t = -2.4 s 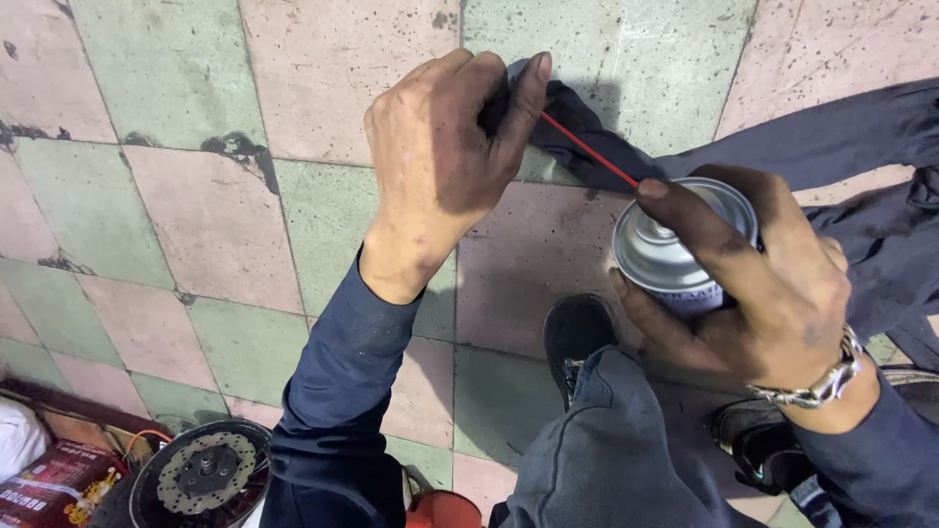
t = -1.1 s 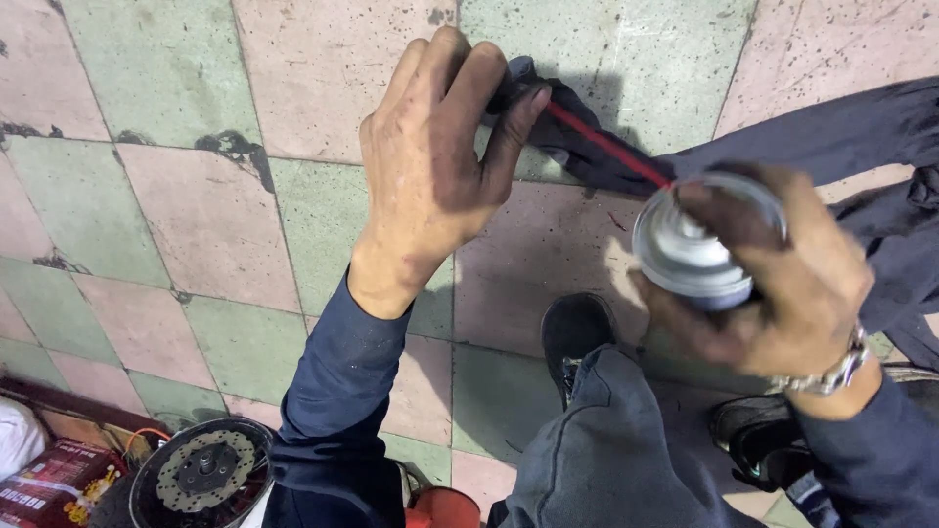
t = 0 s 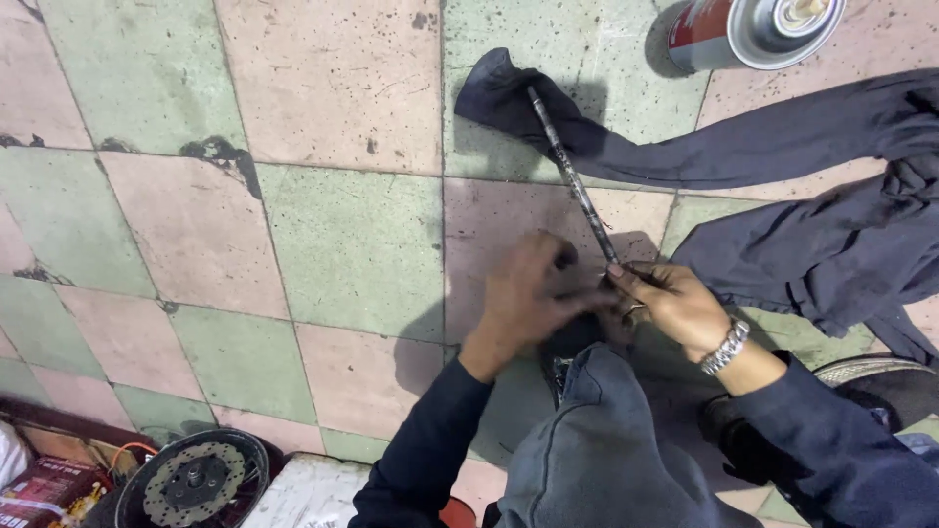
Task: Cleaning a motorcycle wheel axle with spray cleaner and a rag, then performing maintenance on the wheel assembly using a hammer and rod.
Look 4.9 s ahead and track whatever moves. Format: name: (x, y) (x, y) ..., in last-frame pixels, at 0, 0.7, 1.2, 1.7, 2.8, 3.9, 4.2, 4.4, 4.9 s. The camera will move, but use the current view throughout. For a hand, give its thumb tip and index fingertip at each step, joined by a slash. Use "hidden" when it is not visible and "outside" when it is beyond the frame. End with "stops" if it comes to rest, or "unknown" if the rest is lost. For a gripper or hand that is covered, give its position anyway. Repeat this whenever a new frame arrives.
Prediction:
metal wheel axle rod: (577, 188) (592, 167) (574, 137) (581, 128) (612, 233) (577, 178) (600, 228) (606, 225) (611, 199)
dark grey cloth rag: (829, 213) (839, 216) (830, 211) (800, 211) (861, 203) (843, 206) (849, 202) (853, 204) (849, 192)
left hand: (596, 286)/(564, 250) (472, 105)/(463, 113) (562, 235)/(573, 218) (610, 269)/(616, 247) (565, 188)/(568, 198) (617, 247)/(614, 249) (556, 190)/(562, 185) (541, 162)/(548, 154) (601, 191)/(598, 191)
right hand: (617, 266)/(612, 284) (642, 249)/(640, 292) (621, 233)/(618, 281) (631, 229)/(625, 275) (658, 308)/(679, 327) (645, 240)/(634, 284) (637, 294)/(656, 305) (662, 317)/(679, 325) (659, 251)/(665, 290)

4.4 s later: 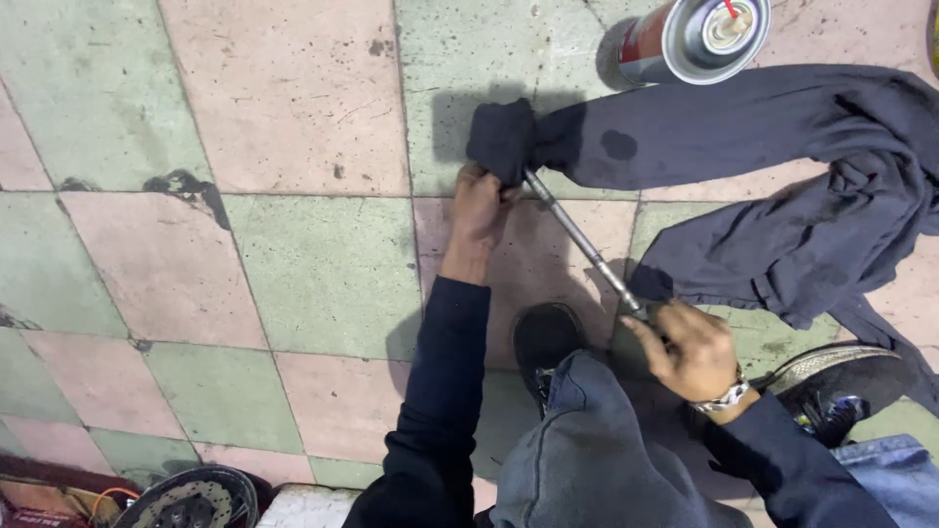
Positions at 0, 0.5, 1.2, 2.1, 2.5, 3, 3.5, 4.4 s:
metal wheel axle rod: (572, 232) (574, 206) (540, 264) outside hidden hidden hidden hidden
dark grey cloth rag: (800, 198) (792, 188) (760, 191) outside hidden hidden hidden hidden
left hand: (505, 173)/(512, 165) (563, 199)/(561, 198) (502, 302)/(526, 276) (670, 225)/(658, 151) unknown
right hand: (631, 318)/(648, 324) (622, 254)/(631, 292) (550, 250)/(555, 245) outside unknown

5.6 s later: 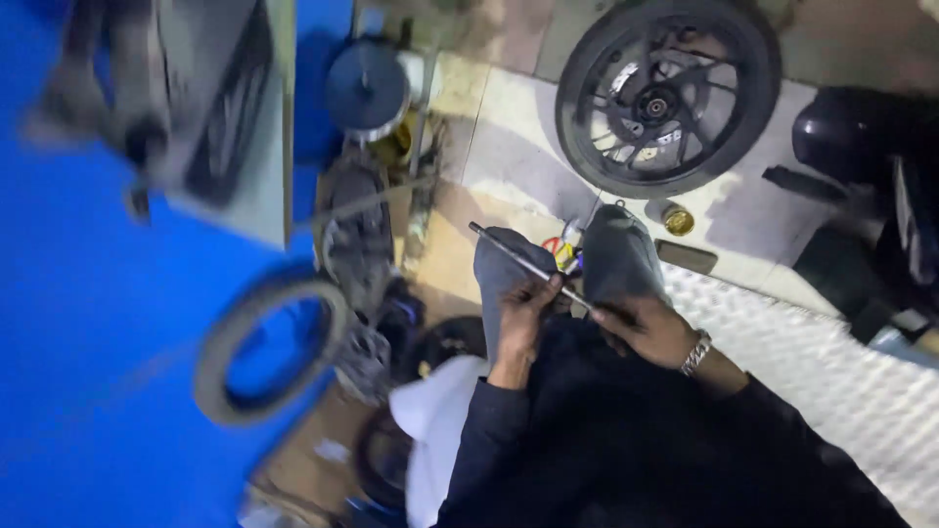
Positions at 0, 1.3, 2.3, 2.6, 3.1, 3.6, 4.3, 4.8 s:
metal wheel axle rod: (537, 271) (617, 242) (618, 238) (619, 240) (611, 240) stops
left hand: (560, 277)/(558, 284) (666, 199)/(682, 213) (602, 225)/(624, 233) (591, 227)/(612, 242) (596, 222)/(615, 233) (592, 220)/(614, 232) (583, 227)/(608, 236) (581, 229)/(604, 239)
right hand: (597, 309)/(601, 331) (601, 265)/(604, 265) (601, 262)/(590, 260) (601, 268)/(590, 263) (592, 260)/(590, 258) (586, 259)/(578, 258) stops

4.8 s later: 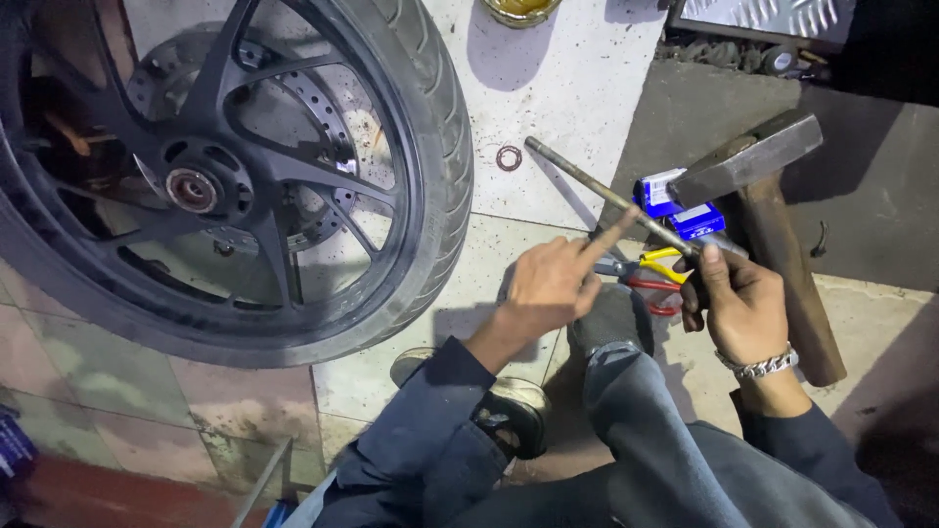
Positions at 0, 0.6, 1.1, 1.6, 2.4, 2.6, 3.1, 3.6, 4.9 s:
left hand: (593, 269)/(621, 201) (553, 236)/(576, 176) (538, 230)/(565, 172) (539, 230)/(558, 170) (561, 244)/(572, 178) (580, 278)/(624, 218) (602, 290)/(615, 218) (567, 249)/(562, 181) (525, 164)/(543, 118)
right hand: (705, 246)/(685, 287) (677, 268)/(691, 244) (695, 249)/(688, 298) (687, 257)/(678, 286) (684, 263)/(675, 260) (684, 265)/(681, 260) (669, 279)/(671, 279) (696, 253)/(663, 307) (690, 258)/(695, 257)

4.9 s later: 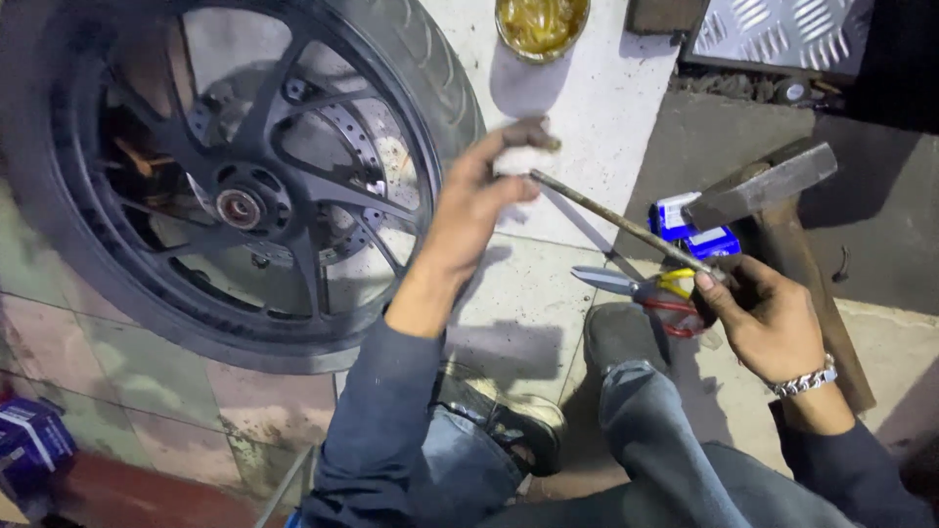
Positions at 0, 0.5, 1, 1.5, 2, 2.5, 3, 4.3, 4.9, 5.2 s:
metal wheel axle rod: (622, 223) (613, 221) (613, 223) (610, 221) (610, 217) (609, 218) (609, 215) (602, 220) (615, 229) (614, 230)
left hand: (536, 186)/(554, 143) (646, 309)/(666, 256) (613, 279)/(650, 254) (628, 309)/(670, 265) (587, 260)/(610, 222) (565, 246)/(588, 196) (627, 304)/(658, 255) (556, 254)/(587, 202) (578, 268)/(575, 204) (633, 316)/(645, 252)
right hand: (703, 277)/(708, 275) (704, 282)/(719, 289) (703, 284)/(716, 283) (700, 280)/(697, 283) (705, 267)/(679, 309) (702, 268)/(676, 315) (705, 266)/(678, 321) (693, 288)/(707, 274) (705, 290)/(725, 278) (702, 288)/(710, 286)

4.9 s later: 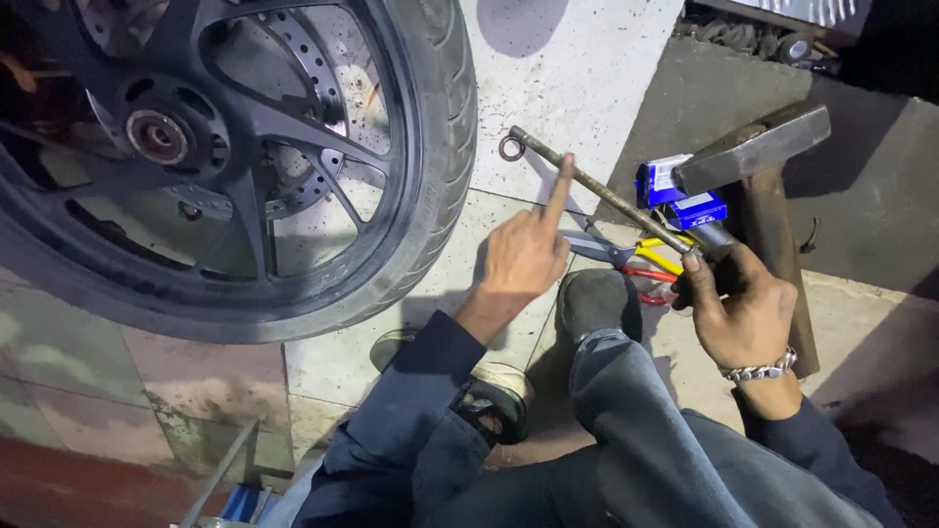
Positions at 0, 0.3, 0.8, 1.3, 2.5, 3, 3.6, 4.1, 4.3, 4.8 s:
metal wheel axle rod: (602, 191) (602, 192) (606, 181) (604, 181) (603, 175) stops
left hand: (559, 232)/(564, 161) (613, 283)/(635, 215) (594, 271)/(619, 202) (570, 228)/(580, 161) (534, 197)/(543, 136) (586, 249)/(589, 201) (550, 15)/outside (558, 201)/(561, 149) (544, 195)/(557, 140) (521, 182)/(531, 116)
right hand: (691, 257)/(709, 246) (689, 255)/(695, 253) (707, 236)/(686, 274) (700, 236)/(677, 276) (691, 239)/(687, 273) (699, 231)/(683, 264) (703, 230)/(690, 273) (700, 227)/(682, 268) stops

